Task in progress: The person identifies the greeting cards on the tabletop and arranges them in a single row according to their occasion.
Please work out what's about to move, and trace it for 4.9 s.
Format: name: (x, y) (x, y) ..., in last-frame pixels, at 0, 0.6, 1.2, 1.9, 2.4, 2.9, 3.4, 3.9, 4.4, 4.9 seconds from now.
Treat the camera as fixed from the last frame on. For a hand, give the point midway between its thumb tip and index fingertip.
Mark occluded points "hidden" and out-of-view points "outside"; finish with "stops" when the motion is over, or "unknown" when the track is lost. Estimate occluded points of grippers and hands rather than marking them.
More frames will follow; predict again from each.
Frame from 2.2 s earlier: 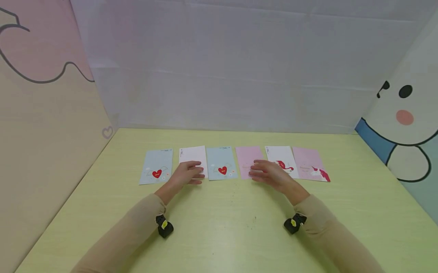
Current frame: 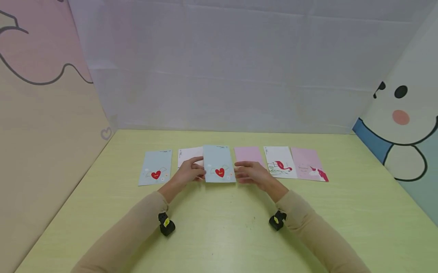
light blue card with red heart: (219, 164) (213, 168) (199, 180) (184, 193) (171, 203) (160, 209) (154, 212) stops
left hand: (204, 164) (196, 166) (182, 178) (167, 191) (155, 199) (144, 206) (138, 210) (137, 211) (137, 199) (137, 175)
right hand: (234, 168) (228, 171) (215, 183) (202, 195) (189, 204) (177, 211) (170, 215) (168, 216) (171, 202) (182, 179)

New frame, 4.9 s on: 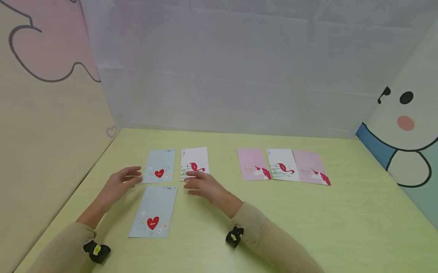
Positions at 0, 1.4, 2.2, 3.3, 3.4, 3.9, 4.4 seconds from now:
light blue card with red heart: (159, 166) (159, 166) (158, 163) (167, 162) (168, 162) (174, 162) (179, 164)
left hand: (140, 173) (142, 165) (142, 166) (151, 165) (152, 165) (158, 166) (162, 167)
right hand: (185, 178) (174, 167) (175, 167) (184, 168) (185, 168) (190, 168) (194, 169)

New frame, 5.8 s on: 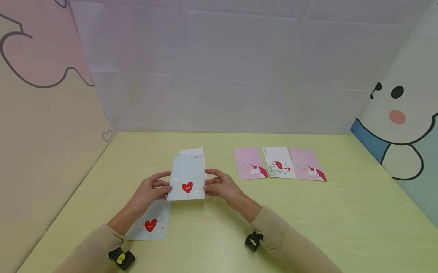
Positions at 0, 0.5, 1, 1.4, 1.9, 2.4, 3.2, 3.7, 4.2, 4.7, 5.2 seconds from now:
light blue card with red heart: (187, 177) (188, 183) (189, 193) (189, 200) (189, 207) (189, 212) (187, 214) stops
left hand: (170, 180) (171, 186) (172, 195) (171, 202) (173, 209) (173, 211) (175, 211) (174, 211) (175, 205) (173, 176) (170, 165)
right hand: (203, 179) (205, 185) (205, 192) (205, 197) (204, 202) (204, 206) (202, 209) unknown

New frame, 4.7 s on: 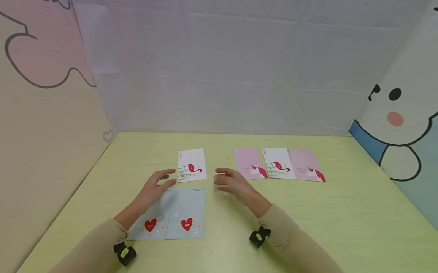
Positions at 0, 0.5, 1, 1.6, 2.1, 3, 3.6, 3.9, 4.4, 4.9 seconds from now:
white flamingo card: (192, 165) (192, 165) (192, 165) (192, 165) (192, 164) (195, 164) (199, 166) (202, 166) (208, 168) (214, 171)
left hand: (175, 176) (172, 165) (173, 165) (175, 164) (175, 163) (179, 164) (184, 165) (187, 167) (192, 169) (198, 172)
right hand: (214, 176) (219, 164) (216, 163) (209, 163) (209, 164) (211, 166) (216, 168) (219, 170) (224, 172) (230, 174)

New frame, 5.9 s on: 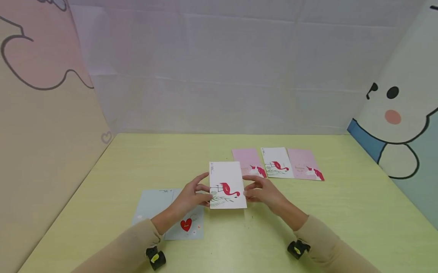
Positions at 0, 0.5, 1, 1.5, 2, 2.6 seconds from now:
white flamingo card: (227, 184) (231, 195) (232, 203) (231, 207) (230, 209) (229, 211)
left hand: (210, 184) (215, 195) (215, 202) (214, 207) (213, 210) (213, 211)
right hand: (242, 186) (246, 192) (246, 199) (244, 202) (243, 205) (243, 206)

